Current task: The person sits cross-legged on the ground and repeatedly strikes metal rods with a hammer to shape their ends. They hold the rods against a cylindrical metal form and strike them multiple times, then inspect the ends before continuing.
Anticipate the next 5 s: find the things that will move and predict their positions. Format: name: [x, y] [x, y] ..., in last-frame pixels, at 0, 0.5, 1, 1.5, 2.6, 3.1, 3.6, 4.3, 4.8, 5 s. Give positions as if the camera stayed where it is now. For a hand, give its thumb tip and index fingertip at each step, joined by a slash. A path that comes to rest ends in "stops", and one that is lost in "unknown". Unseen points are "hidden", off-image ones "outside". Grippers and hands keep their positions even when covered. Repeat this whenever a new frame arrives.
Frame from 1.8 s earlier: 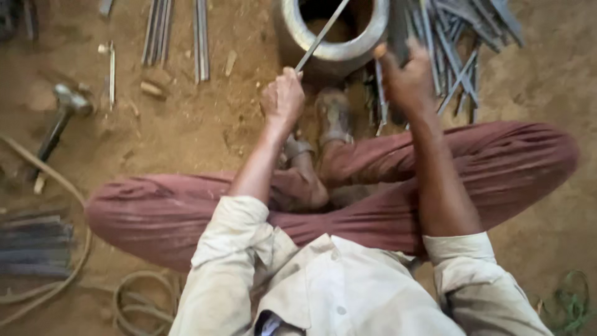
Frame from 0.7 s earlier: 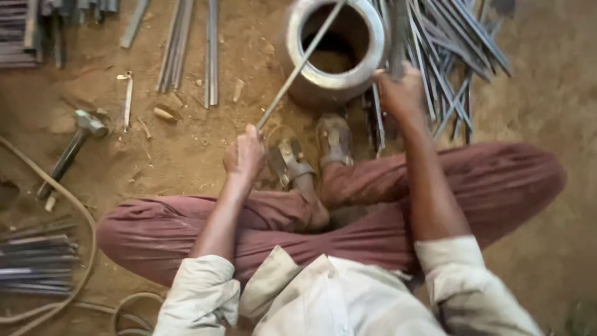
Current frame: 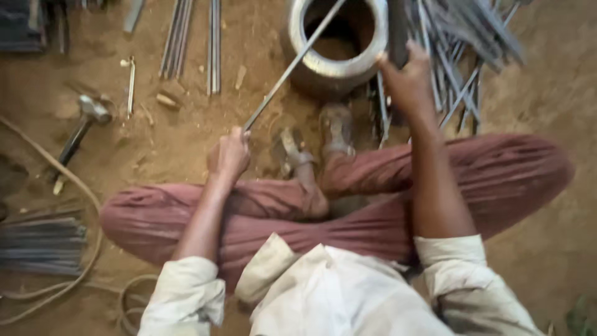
metal-handled hammer with rusty head: [397, 39] [403, 60] [398, 67] [396, 63] [401, 58] [386, 70] [385, 72] [443, 30] [395, 45] [406, 40]
thin steel rod: [297, 62] [320, 65] [352, 82] [282, 72] [289, 77] [366, 81] [358, 78] [351, 30] [340, 46] [334, 55]
left hand: [247, 138]/[240, 143] [297, 136]/[299, 148] [353, 138]/[360, 141] [230, 134]/[226, 142] [244, 146]/[246, 155] [370, 125]/[374, 130] [356, 109]/[359, 114] [330, 85]/[326, 88] [316, 101]/[313, 104] [306, 118]/[300, 119]
right hand: [375, 66]/[384, 67] [385, 79]/[391, 85] [380, 84]/[388, 85] [380, 80]/[383, 86] [391, 62]/[392, 75] [380, 85]/[381, 98] [381, 80]/[378, 94] [413, 50]/[416, 60] [379, 77]/[390, 84] [379, 71]/[385, 81]

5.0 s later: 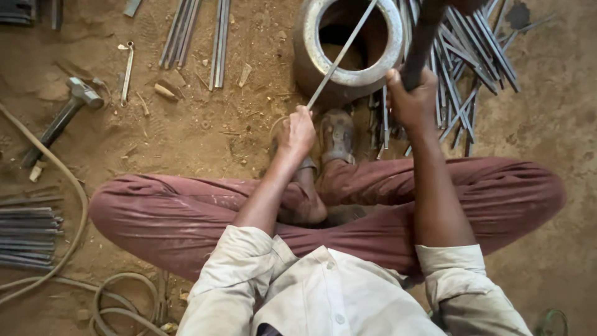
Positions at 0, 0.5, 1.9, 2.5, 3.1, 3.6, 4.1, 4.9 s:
metal-handled hammer with rusty head: [422, 42] [491, 35] [413, 64] [444, 54] [475, 51] [402, 71] [391, 72] [392, 86]
thin steel rod: [343, 51] [341, 47] [370, 61] [375, 34] hidden hidden hidden hidden
thin steel rod: hidden hidden hidden hidden hidden [210, 19] [204, 24] [226, 2]
left hand: [308, 112]/[302, 113] [301, 121]/[292, 116] [358, 129]/[359, 141] [355, 126]/[352, 132] [303, 104]/[292, 95] [206, 81]/[196, 78] [212, 40]/[192, 40] [215, 26]/[221, 35]
right hand: [391, 71]/[395, 82] [446, 50]/[454, 55] [392, 85]/[394, 94] [427, 63]/[422, 76] [455, 63]/[447, 76] [385, 92]/[386, 99] [371, 99]/[373, 105] [374, 103]/[375, 111]

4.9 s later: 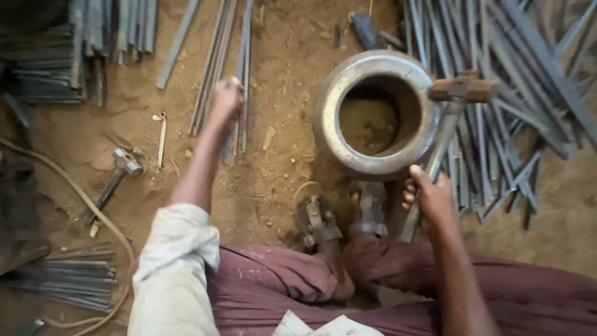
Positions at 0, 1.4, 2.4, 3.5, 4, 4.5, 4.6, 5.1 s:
metal-handled hammer with rusty head: [440, 145] [349, 148] outside hidden hidden hidden hidden outside
thin steel rod: [240, 65] [552, 103] [350, 126] [366, 119] [390, 123] [366, 111] [369, 111] [385, 87]
left hand: [234, 87]/[241, 93] [444, 234]/[444, 233] [318, 202]/[318, 197] [331, 207]/[330, 207] [344, 208]/[342, 206] [330, 201]/[328, 203] [331, 197]/[331, 198] [337, 196]/[339, 195]
right hand: [414, 168]/[416, 175] [319, 196]/[314, 196] outside [584, 104]/[577, 103] [537, 102]/[534, 98] outside outside outside

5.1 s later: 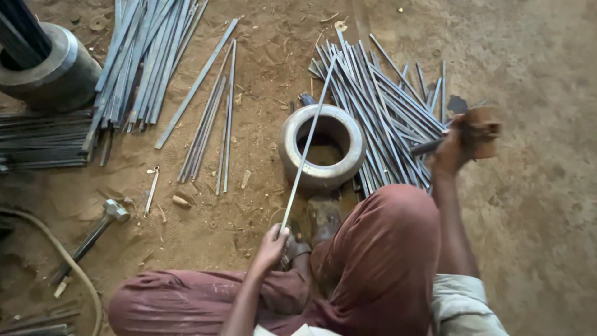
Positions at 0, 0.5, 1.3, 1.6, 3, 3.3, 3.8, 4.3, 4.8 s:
metal-handled hammer with rusty head: [457, 140] [459, 107] [390, 164] [388, 162] [371, 149] stops
left hand: [286, 227]/[288, 229] [287, 223]/[287, 226] [292, 216]/[289, 217] [294, 212]/[293, 216] [299, 207]/[314, 209] [301, 208]/[315, 210] [302, 200]/[319, 199] [317, 216]/[317, 216] [314, 217]/[309, 219]
right hand: [455, 116]/[455, 116] [448, 92]/[456, 92] [359, 161]/[363, 148] [362, 158]/[367, 148] [364, 159]/[367, 146] [365, 159]/[367, 149] stops

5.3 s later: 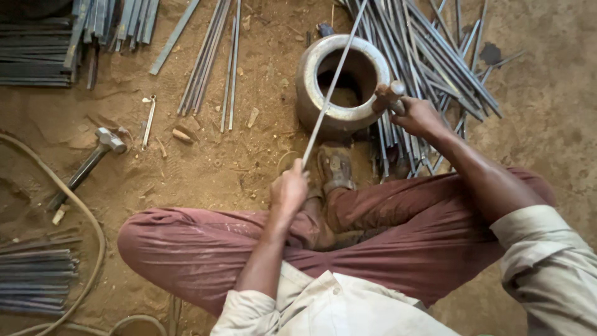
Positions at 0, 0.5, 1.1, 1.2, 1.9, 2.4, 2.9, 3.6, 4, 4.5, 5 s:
metal-handled hammer with rusty head: [399, 107] [432, 45] [386, 55] [414, 26] [408, 103] [406, 114] [407, 117] [458, 84] [464, 91] [394, 132] [386, 134]
thin steel rod: [334, 84] [299, 92] [292, 101] [293, 97] [335, 91] [345, 92] [339, 109] [339, 109] [348, 63] [358, 78] [360, 87]
left hand: [307, 171]/[300, 171] [231, 165]/[227, 169] [220, 168]/[216, 171] [219, 170]/[215, 174] [290, 180]/[292, 183] [326, 159]/[328, 162] [307, 153]/[309, 158] [360, 140]/[352, 123] [317, 47]/[318, 27] [310, 48]/[306, 43] [299, 160]/[296, 157]
right hand: [391, 121]/[395, 108] [410, 53]/[424, 49] [377, 53]/[385, 47] [398, 32]/[408, 30] [402, 116]/[407, 106] [393, 121]/[401, 113] [395, 123]/[402, 119] [440, 89]/[452, 79] [441, 89]/[449, 88] [383, 133]/[388, 123] [374, 142]/[382, 137]

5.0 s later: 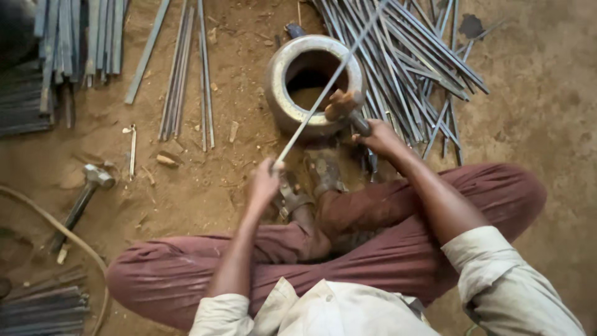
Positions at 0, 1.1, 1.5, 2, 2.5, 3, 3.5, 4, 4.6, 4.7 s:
metal-handled hammer with rusty head: [364, 128] [364, 129] [362, 127] [362, 123] [450, 38] [400, 54] [372, 76] [374, 78] [354, 76] [349, 77]
thin steel rod: [331, 82] [335, 110] [321, 98] [265, 111] [262, 120] [254, 112] [260, 118] [260, 113] [254, 115] [246, 119]
left hand: [277, 168]/[275, 164] [323, 156]/[343, 155] [306, 182]/[310, 186] [184, 184]/[179, 189] [179, 183]/[176, 184] [174, 187]/[171, 188] [178, 189]/[174, 195] [177, 186]/[176, 198] [174, 186]/[173, 196] [174, 184]/[171, 195]
right hand: [353, 138]/[360, 132] [354, 140]/[359, 138] [353, 137]/[359, 135] [353, 136]/[356, 132] [442, 29]/[449, 12] [382, 67]/[389, 71] [362, 99]/[370, 98] [365, 103]/[372, 106] [351, 93]/[358, 96] [353, 93]/[359, 98]

